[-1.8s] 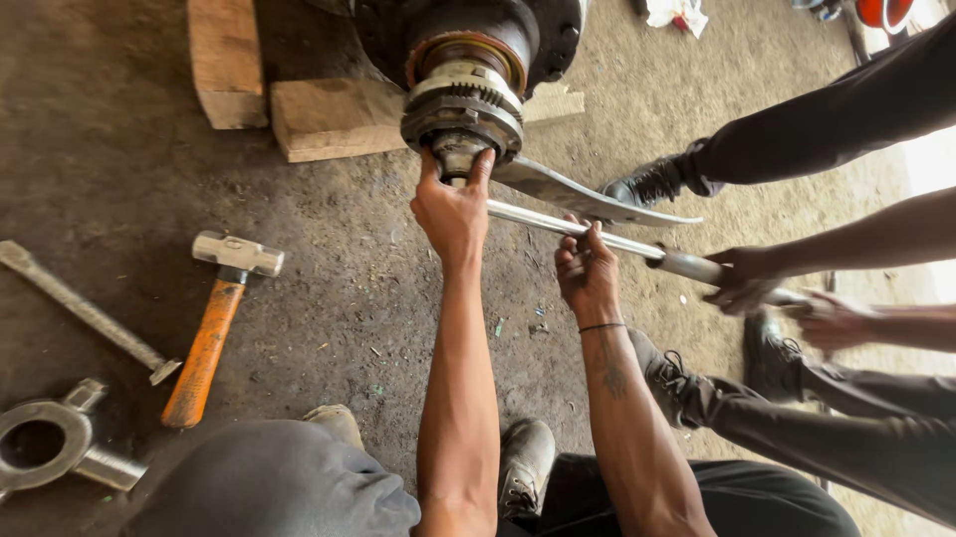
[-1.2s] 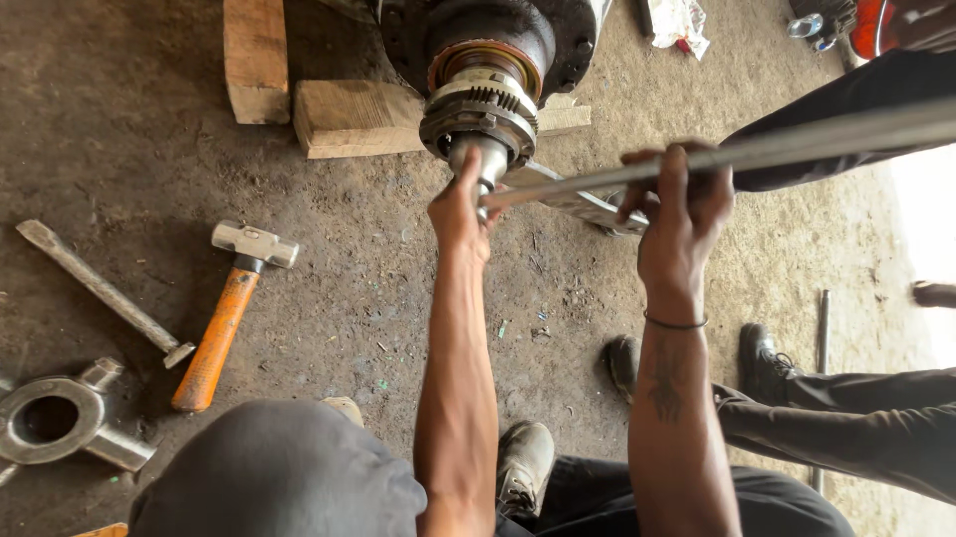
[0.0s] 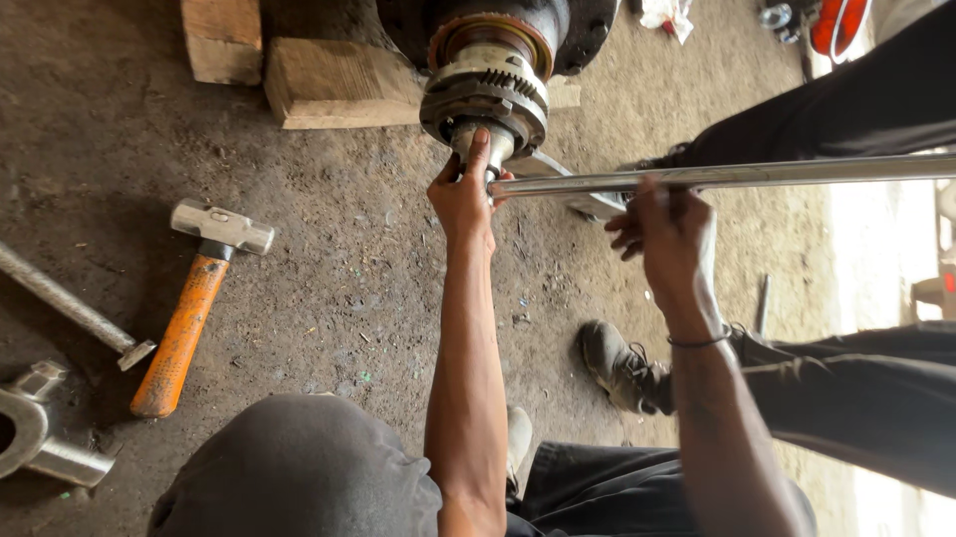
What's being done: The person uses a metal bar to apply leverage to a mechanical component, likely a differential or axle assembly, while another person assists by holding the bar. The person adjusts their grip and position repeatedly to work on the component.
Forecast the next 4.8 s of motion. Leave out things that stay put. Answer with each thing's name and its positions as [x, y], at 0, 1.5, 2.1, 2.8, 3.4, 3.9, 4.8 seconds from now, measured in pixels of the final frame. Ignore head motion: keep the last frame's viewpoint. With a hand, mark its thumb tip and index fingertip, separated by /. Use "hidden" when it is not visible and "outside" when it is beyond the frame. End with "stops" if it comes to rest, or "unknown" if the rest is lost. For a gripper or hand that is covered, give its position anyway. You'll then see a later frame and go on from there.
long chrome socket wrench bar: [657, 179] [531, 216] [555, 221] [568, 224] [555, 224] [576, 238] [606, 186]
left hand: [483, 135]/[484, 147] [483, 138]/[446, 121] [474, 144]/[448, 135] [484, 147]/[464, 138] [467, 153]/[452, 144] [465, 171]/[455, 165] [466, 147]/[484, 159]
right hand: [655, 176]/[632, 203] [504, 221]/[540, 235] [511, 219]/[541, 217] unknown

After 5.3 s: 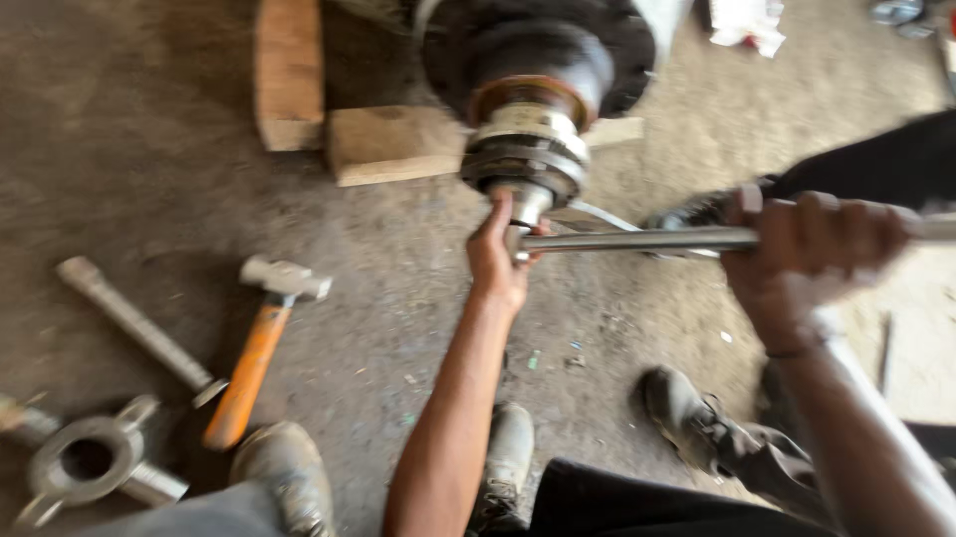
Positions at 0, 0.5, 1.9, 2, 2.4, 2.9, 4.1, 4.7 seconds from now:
long chrome socket wrench bar: [680, 239] [691, 244] [638, 266] [627, 268] [584, 269] [652, 290] [694, 242] [695, 243]
left hand: [502, 193]/[530, 202] [477, 197]/[499, 198] [521, 197]/[514, 199] [525, 200]/[513, 195] [534, 205]/[507, 192] [527, 224]/[506, 212] [502, 197]/[523, 203] [502, 199]/[521, 203]
right hand: [747, 189]/[767, 245] [585, 251]/[628, 250] [582, 268]/[622, 268] [580, 268]/[614, 270] [567, 278]/[591, 278] [589, 294]/[616, 288] [595, 260]/[664, 249] [596, 263]/[665, 253]

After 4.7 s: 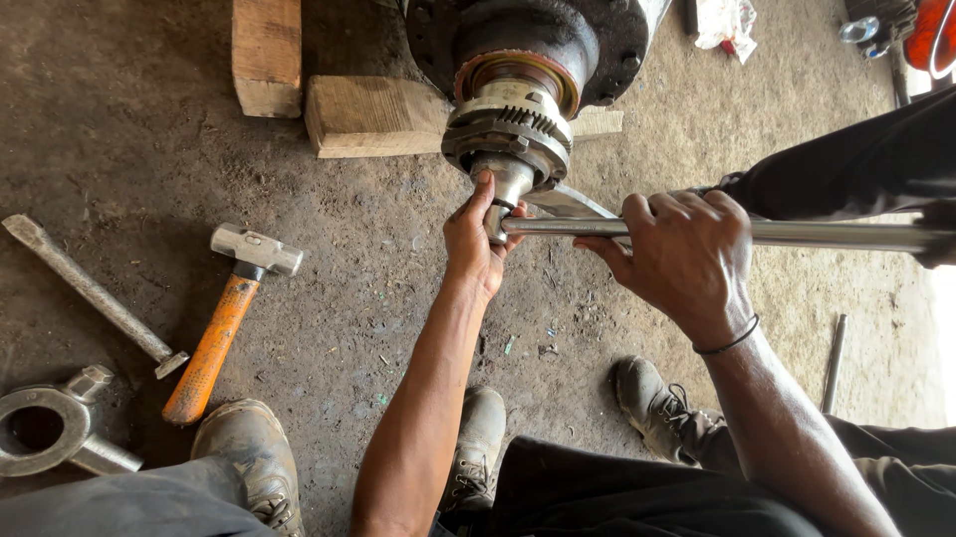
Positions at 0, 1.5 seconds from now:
long chrome socket wrench bar: [672, 230] [567, 260]
left hand: [485, 179]/[504, 185] [505, 187]/[487, 178]
right hand: [577, 245]/[644, 237] [545, 268]/[581, 274]

